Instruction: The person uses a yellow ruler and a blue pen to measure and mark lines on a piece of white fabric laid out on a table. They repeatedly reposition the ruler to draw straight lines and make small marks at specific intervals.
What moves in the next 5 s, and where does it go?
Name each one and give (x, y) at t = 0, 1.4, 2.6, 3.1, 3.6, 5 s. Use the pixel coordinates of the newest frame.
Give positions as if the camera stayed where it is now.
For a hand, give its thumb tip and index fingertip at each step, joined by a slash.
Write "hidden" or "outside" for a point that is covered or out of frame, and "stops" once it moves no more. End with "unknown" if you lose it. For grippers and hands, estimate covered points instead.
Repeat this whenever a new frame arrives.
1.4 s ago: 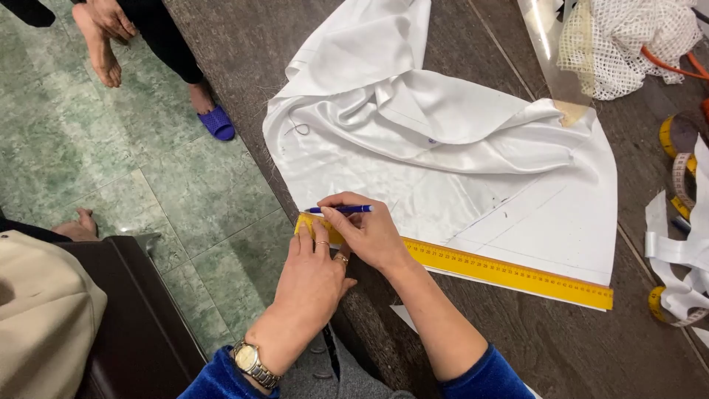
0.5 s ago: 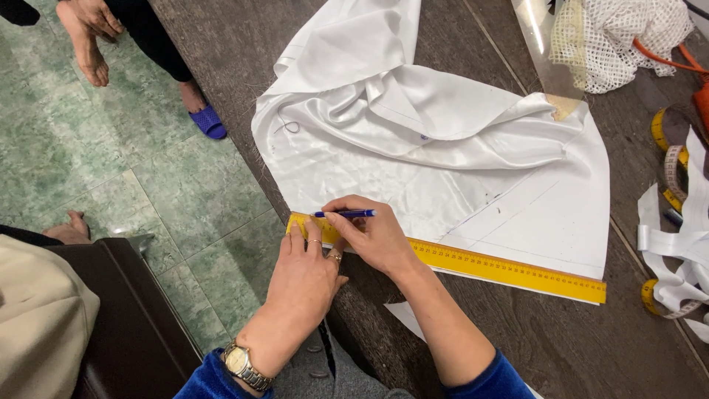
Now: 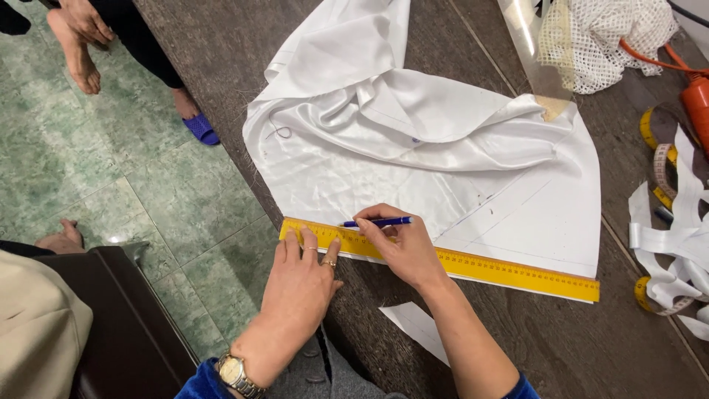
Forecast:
yellow ruler: (442, 263) (436, 259) (432, 257) (432, 258) (430, 255) (426, 253)
blue pen: (379, 222) (408, 225) (440, 230) (438, 229) (546, 267) (531, 248)
left hand: (339, 282)/(334, 238) (363, 285)/(343, 249) (382, 287)/(371, 241) (395, 287)/(393, 246) (394, 285)/(395, 242) (461, 285)/(471, 263)
right hand: (358, 222)/(353, 222) (389, 224)/(385, 228) (421, 226)/(415, 233) (420, 227)/(416, 233) (530, 258)/(519, 246) (518, 244)/(501, 232)

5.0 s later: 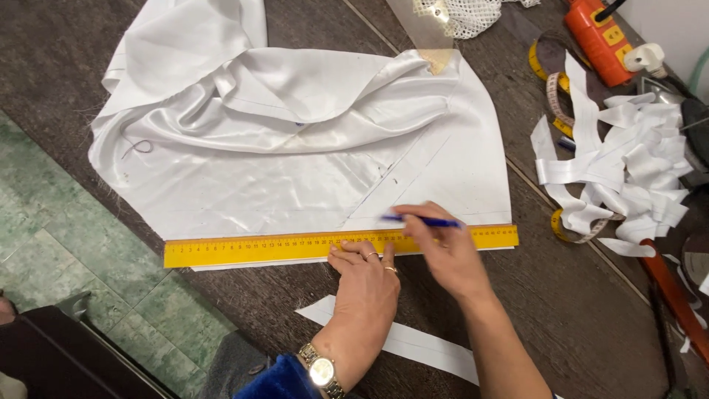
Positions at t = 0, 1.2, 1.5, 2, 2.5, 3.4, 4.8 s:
blue pen: (422, 221) (384, 216) (377, 218) (422, 214) (426, 214) (515, 255) (443, 218)
left hand: (381, 270)/(391, 244) (377, 273)/(366, 258) (377, 275)/(366, 258) (383, 272)/(390, 246) (383, 271)/(390, 246) (399, 293)/(382, 274) (453, 281)/(444, 272)
right hand: (407, 220)/(393, 210) (367, 217)/(364, 221) (362, 220)/(357, 220) (405, 211)/(400, 219) (410, 213)/(405, 218) (496, 255)/(489, 239) (428, 217)/(419, 220)

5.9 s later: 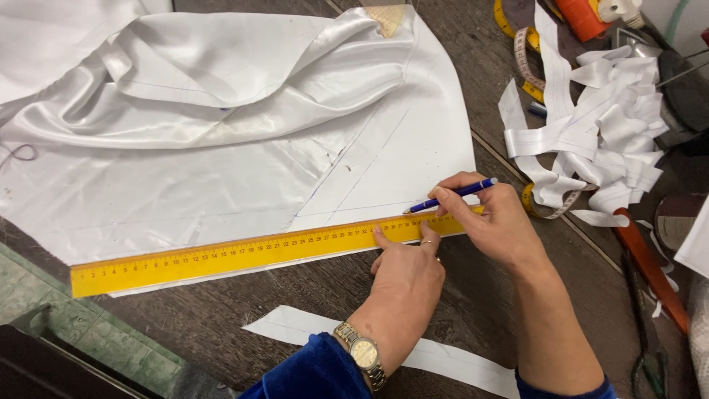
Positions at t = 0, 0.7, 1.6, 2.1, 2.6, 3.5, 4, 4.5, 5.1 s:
yellow ruler: (286, 247) (285, 249) (281, 249) (282, 249) (281, 250) (280, 249) (285, 247) (304, 251) (303, 246)
blue pen: (451, 196) (486, 193) (489, 194) (519, 190) (512, 192) (550, 192) (516, 228) (517, 232) (516, 223)
left hand: (408, 277)/(414, 258) (407, 280)/(412, 256) (434, 267)/(437, 253) (441, 265)/(448, 252) (449, 266)/(453, 250) (451, 261)/(457, 248) (438, 266)/(454, 233) (90, 303)/(93, 295) (66, 290)/(85, 286)
right hand: (438, 191)/(431, 198) (470, 188)/(462, 193) (474, 190)/(468, 195) (507, 182)/(501, 190) (498, 188)/(492, 191) (540, 183)/(531, 189) (493, 232)/(489, 217) stops

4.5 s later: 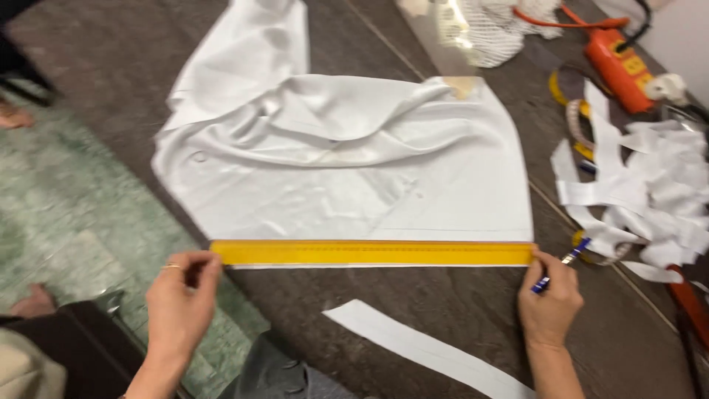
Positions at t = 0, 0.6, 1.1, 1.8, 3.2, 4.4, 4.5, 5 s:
yellow ruler: (373, 253) (371, 250) (375, 250) (371, 251) (361, 252) (362, 287) (363, 286) (378, 266)
blue pen: (562, 265) (560, 258) (560, 258) (559, 260) (558, 262) (600, 290) (600, 289) (606, 270)
left hand: (215, 265)/(217, 260) (195, 255)/(205, 255) (190, 253)/(198, 258) (190, 253)/(207, 257) (203, 253)/(200, 261) (198, 282)/(198, 276) (197, 283)/(196, 276) (199, 265)/(198, 265)
right hand: (541, 262)/(536, 252) (536, 260)/(534, 250) (536, 259)/(534, 250) (536, 260)/(534, 250) (537, 261)/(533, 250) (560, 284)/(561, 279) (559, 285)/(561, 279) (559, 263)/(572, 259)

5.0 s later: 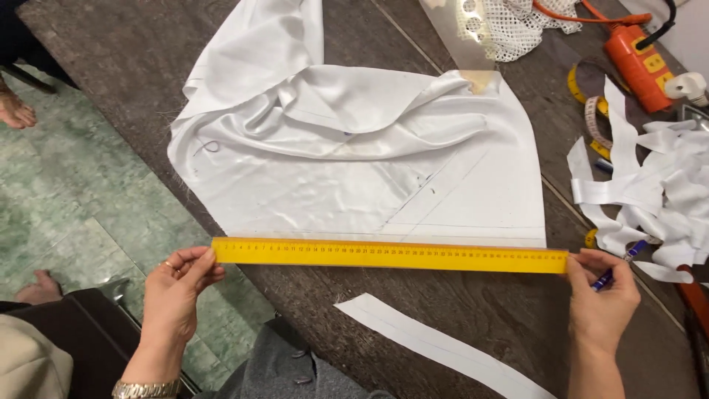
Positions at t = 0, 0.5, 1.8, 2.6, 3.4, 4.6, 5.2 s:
yellow ruler: (390, 256) (373, 233) (368, 230) (365, 231) (373, 233) (360, 234) (358, 234)
blue pen: (619, 265) (611, 241) (588, 237) stops
left hand: (211, 252)/(209, 251) (210, 234)/(205, 233) (212, 224)/(206, 228) (211, 226)/(204, 234) (212, 233)/(208, 232) (205, 232)/(199, 236) (206, 234)/(199, 238)
right hand: (571, 257)/(584, 253) (568, 234)/(576, 234) (554, 239)/(554, 236) (555, 237)/(554, 234) (553, 240)/(553, 236) stops

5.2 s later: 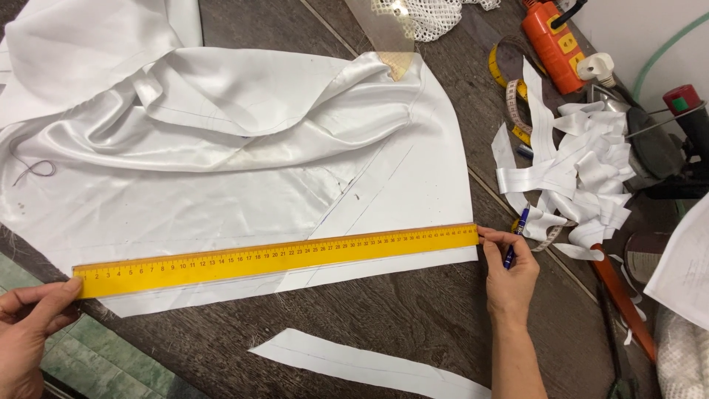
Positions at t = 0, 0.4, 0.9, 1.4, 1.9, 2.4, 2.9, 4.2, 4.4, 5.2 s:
yellow ruler: (279, 257) (281, 257) (289, 257) (312, 259) (311, 258) (312, 258) (309, 260) (306, 262) (310, 264) (304, 265)
blue pen: (517, 236) (516, 235) (515, 237) (514, 235) (514, 234) (514, 235) (514, 236) (365, 245) (175, 257) (90, 268)
left hand: (77, 279)/(68, 285) (72, 278)/(64, 286) (74, 284)/(71, 284) (85, 285)/(84, 290) (88, 285)/(82, 290) (89, 283)/(83, 291) (89, 286)/(79, 291) (180, 330)/(164, 282) (180, 328)/(166, 276) (185, 330)/(168, 284)
right hand: (488, 239)/(486, 241) (486, 239)/(485, 239) (485, 240)/(484, 238) (475, 242)/(479, 240) (474, 243)/(479, 239) (473, 244)/(479, 239) (475, 244)/(479, 239) (349, 239)/(340, 214) (171, 257)/(152, 245) (69, 278)/(73, 268)

